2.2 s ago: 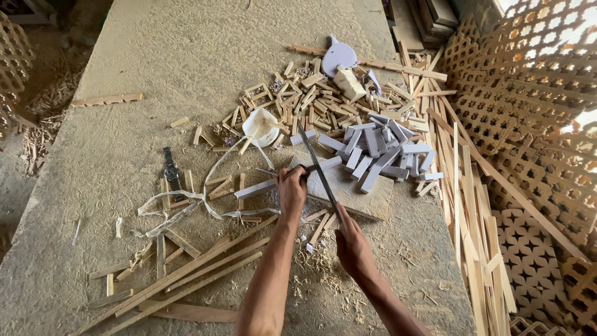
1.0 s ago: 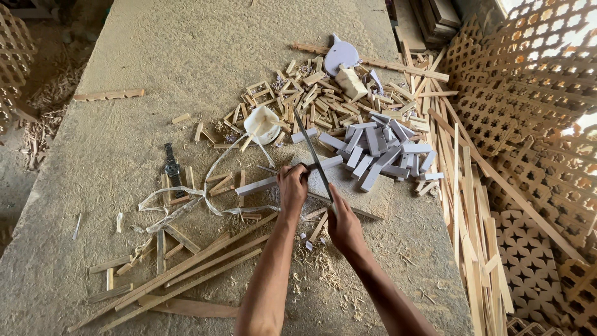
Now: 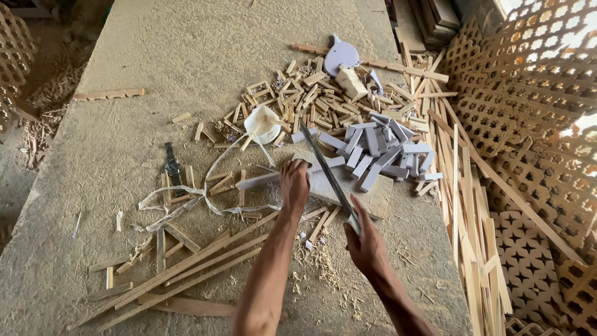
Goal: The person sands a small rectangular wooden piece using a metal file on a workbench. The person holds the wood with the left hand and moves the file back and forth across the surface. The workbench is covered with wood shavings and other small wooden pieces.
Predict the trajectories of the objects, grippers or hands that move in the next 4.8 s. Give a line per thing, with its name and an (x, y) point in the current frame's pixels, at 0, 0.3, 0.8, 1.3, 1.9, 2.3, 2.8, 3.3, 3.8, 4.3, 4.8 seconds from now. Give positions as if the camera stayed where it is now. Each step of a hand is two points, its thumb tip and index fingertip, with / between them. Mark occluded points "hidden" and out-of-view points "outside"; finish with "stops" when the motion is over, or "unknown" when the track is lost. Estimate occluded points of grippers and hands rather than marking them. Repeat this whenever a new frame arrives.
long metal file: (329, 175) (327, 174) (318, 161) (320, 163) (316, 153) (323, 171) (318, 163) (321, 168) (322, 173) (317, 158) (326, 177)
right hand: (346, 225)/(353, 198) (341, 221)/(346, 197) (335, 214)/(333, 190) (334, 219)/(333, 193) (330, 201)/(332, 177) (340, 227)/(339, 202) (330, 208)/(329, 184) (338, 216)/(339, 195) (340, 228)/(341, 206) (333, 203)/(332, 182) (344, 237)/(347, 213)

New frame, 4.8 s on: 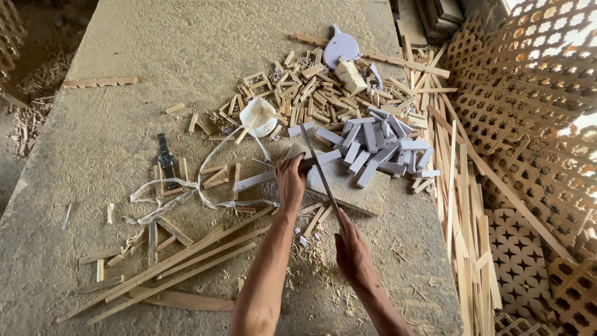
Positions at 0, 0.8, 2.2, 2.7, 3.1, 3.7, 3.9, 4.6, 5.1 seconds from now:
long metal file: (321, 174) (328, 178) (320, 167) (313, 146) (323, 170) (315, 150) (318, 155) (326, 177) (316, 156)
left hand: (302, 170)/(300, 153) (303, 167)/(305, 168) (307, 166)/(307, 164) (308, 169)/(308, 166) (308, 172)/(307, 166) (307, 170)/(304, 163) (309, 171)/(306, 162) (313, 175)/(310, 172) (310, 176)/(310, 178)
right hand: (338, 235)/(342, 211) (349, 233)/(354, 205) (332, 218)/(333, 192) (322, 194)/(327, 168) (333, 226)/(337, 199) (322, 199)/(329, 174) (323, 201)/(331, 179) (342, 225)/(347, 199) (330, 213)/(331, 189)

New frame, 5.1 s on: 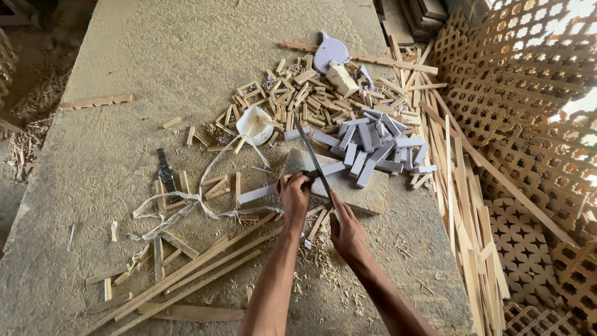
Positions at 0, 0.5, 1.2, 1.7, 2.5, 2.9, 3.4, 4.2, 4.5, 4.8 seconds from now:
long metal file: (314, 161) (314, 162) (312, 154) (318, 170) (319, 169) (318, 170) (314, 164) (319, 177) (311, 159) (311, 159)
right hand: (332, 215)/(332, 192) (330, 216)/(329, 191) (327, 201)/(327, 178) (337, 221)/(337, 200) (332, 220)/(333, 196) (335, 217)/(335, 190) (331, 216)/(330, 193) (335, 228)/(337, 207) (324, 205)/(326, 181) (325, 206)/(328, 183)

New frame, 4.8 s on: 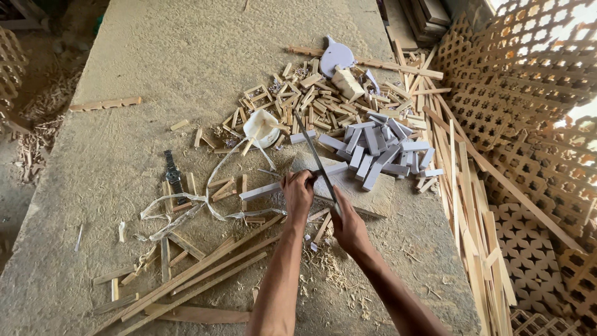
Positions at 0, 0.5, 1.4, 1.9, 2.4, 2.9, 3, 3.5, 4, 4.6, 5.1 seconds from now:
long metal file: (318, 161) (325, 176) (329, 184) (327, 179) (320, 172) (318, 167) (321, 175) (316, 163) (321, 174) (331, 186) (328, 182)
right hand: (332, 209)/(335, 186) (341, 225)/(344, 203) (348, 237)/(349, 211) (350, 230)/(349, 203) (338, 223)/(338, 199) (331, 216)/(331, 191) (334, 224)/(333, 199) (329, 214)/(330, 189) (331, 220)/(331, 193) (353, 244)/(353, 219) (348, 231)/(350, 208)

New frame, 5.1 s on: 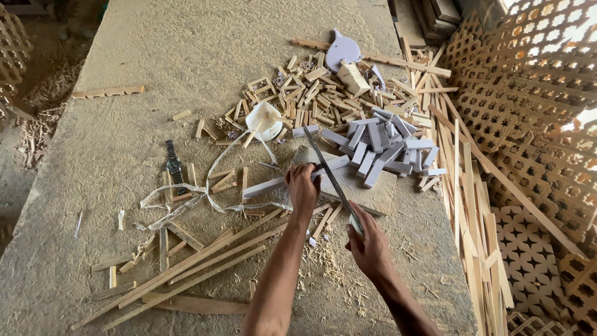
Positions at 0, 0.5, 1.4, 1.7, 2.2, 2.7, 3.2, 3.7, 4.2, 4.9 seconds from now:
long metal file: (331, 177) (323, 162) (320, 152) (327, 168) (321, 156) (328, 174) (331, 174) (333, 176) (326, 161) (326, 164)
right hand: (350, 228)/(353, 204) (337, 208)/(339, 185) (331, 197)/(334, 172) (339, 217)/(342, 193) (333, 203)/(336, 178) (340, 225)/(345, 200) (352, 223)/(355, 194) (350, 231)/(355, 206) (341, 210)/(342, 186) (338, 216)/(340, 192)

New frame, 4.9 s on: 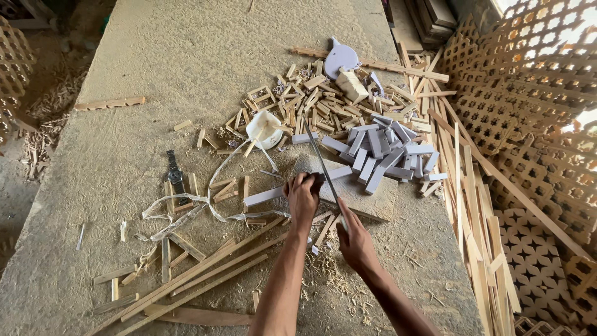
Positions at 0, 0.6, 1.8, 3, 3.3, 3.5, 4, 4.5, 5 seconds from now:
long metal file: (326, 172) (321, 160) (319, 156) (315, 158) (321, 171) (319, 170) (318, 163) (324, 168) (321, 164)
right hand: (338, 223)/(340, 199) (333, 208)/(334, 182) (331, 207)/(331, 180) (337, 224)/(327, 190) (342, 227)/(335, 201) (342, 225)/(335, 197) (333, 213)/(333, 187) (335, 218)/(337, 193) (333, 210)/(335, 188)

